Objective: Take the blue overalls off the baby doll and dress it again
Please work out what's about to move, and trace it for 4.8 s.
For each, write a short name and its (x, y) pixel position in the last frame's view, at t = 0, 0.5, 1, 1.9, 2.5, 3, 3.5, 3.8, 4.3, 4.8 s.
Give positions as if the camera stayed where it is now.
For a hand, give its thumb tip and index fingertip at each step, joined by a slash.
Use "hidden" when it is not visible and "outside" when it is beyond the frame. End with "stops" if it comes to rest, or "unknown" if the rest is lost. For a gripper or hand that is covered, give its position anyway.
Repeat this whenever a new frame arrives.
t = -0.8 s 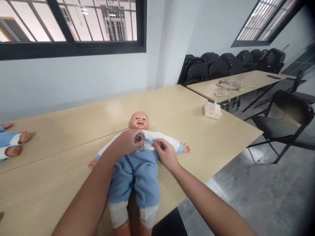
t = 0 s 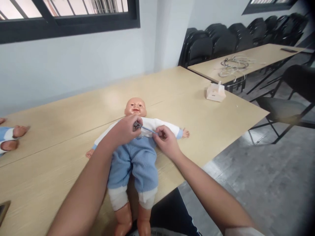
baby doll: (135, 143) (135, 142) (135, 142) (135, 144) (137, 146) (141, 146) (138, 144) (138, 142) (142, 143) (143, 145)
blue doll overalls: (134, 157) (134, 157) (133, 156) (134, 160) (136, 162) (142, 167) (139, 158) (138, 155) (142, 165) (144, 163)
left hand: (138, 129)/(141, 125) (140, 126)/(142, 124) (139, 125)/(141, 124) (142, 129)/(144, 126) (145, 132)/(147, 125) (154, 145)/(155, 149) (139, 129)/(141, 121) (137, 121)/(136, 112) (167, 144)/(170, 140) (144, 148)/(144, 132)
right hand: (154, 133)/(156, 134) (165, 134)/(168, 130) (173, 124)/(185, 108) (153, 118)/(152, 124) (160, 122)/(162, 129) (160, 114)/(163, 118) unknown

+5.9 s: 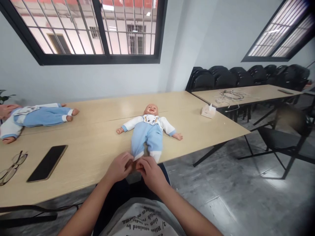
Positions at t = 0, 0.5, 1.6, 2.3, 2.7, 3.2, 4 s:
left hand: (132, 162)/(133, 162) (149, 180)/(151, 170) (150, 174)/(153, 172) (151, 171)/(154, 168) (159, 168)/(161, 165) (134, 130)/(134, 126) (128, 127)/(127, 122)
right hand: (139, 167)/(137, 166) (161, 157)/(160, 152) (144, 157)/(146, 161) (164, 132)/(162, 131) (163, 124)/(162, 124) (170, 124)/(170, 119) (173, 124)/(172, 119)

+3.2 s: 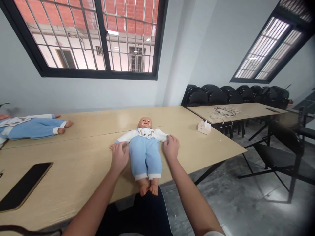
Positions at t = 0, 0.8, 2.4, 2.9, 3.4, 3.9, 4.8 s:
baby doll: (145, 144) (145, 143) (144, 143) (144, 141) (143, 141) (142, 138) (166, 112)
blue doll overalls: (145, 151) (145, 151) (145, 153) (145, 150) (145, 150) (142, 147) (163, 113)
left hand: (128, 147)/(128, 142) (123, 142)/(122, 136) (131, 140)/(135, 144) (128, 140)/(136, 141) unknown
right hand: (166, 140)/(166, 135) (168, 140)/(168, 135) (160, 138)/(158, 145) (160, 136)/(155, 137) (156, 140)/(156, 138) (134, 185)/(129, 169) (152, 114)/(153, 115)

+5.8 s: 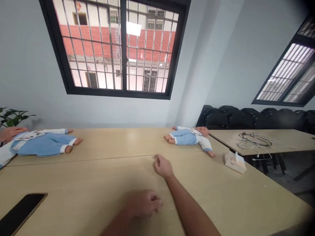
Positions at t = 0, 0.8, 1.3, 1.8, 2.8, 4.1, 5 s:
left hand: (161, 201)/(160, 205) (152, 175)/(153, 186) (151, 176)/(154, 188) stops
right hand: (157, 162)/(155, 157) (144, 171)/(145, 176) stops

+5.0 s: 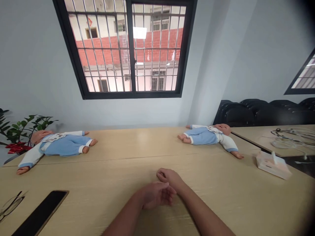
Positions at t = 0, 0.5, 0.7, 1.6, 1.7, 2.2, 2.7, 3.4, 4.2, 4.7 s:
baby doll: (208, 135) (208, 135) (208, 135) (208, 135) (208, 135) (208, 135) (208, 135) (204, 136) (198, 138) (180, 158)
blue doll overalls: (203, 136) (203, 136) (203, 136) (203, 136) (203, 136) (203, 136) (203, 136) (198, 137) (192, 139) (175, 163)
left hand: (169, 182)/(173, 193) (169, 182)/(173, 193) (169, 182)/(173, 194) (169, 183)/(173, 194) (169, 183)/(174, 194) (169, 182)/(173, 194) (169, 183)/(173, 194) (168, 182)/(173, 191) (168, 182)/(173, 190) (186, 217)/(186, 229)

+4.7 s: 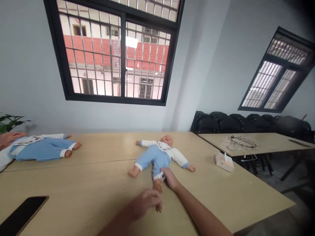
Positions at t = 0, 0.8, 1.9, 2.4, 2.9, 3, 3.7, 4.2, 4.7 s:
baby doll: (159, 155) (146, 181) (138, 180) (140, 177) (146, 172) (146, 172) (143, 172) (139, 181) (144, 186)
blue doll overalls: (155, 159) (149, 194) (140, 192) (142, 189) (147, 185) (147, 184) (141, 181) (135, 193) (139, 198)
left hand: (161, 198)/(161, 208) (136, 170)/(138, 162) (134, 174)/(134, 171) (136, 172)/(137, 163) (134, 191)/(142, 166) (134, 187)/(142, 165) (132, 168)/(134, 164) (148, 165)/(152, 163) (153, 167)/(155, 167)
right hand: (158, 168)/(161, 176) (181, 200)/(182, 214) (136, 167)/(135, 169) (141, 156)/(140, 156) (146, 151)/(145, 152) (146, 151)/(145, 151) (157, 156)/(157, 160) unknown

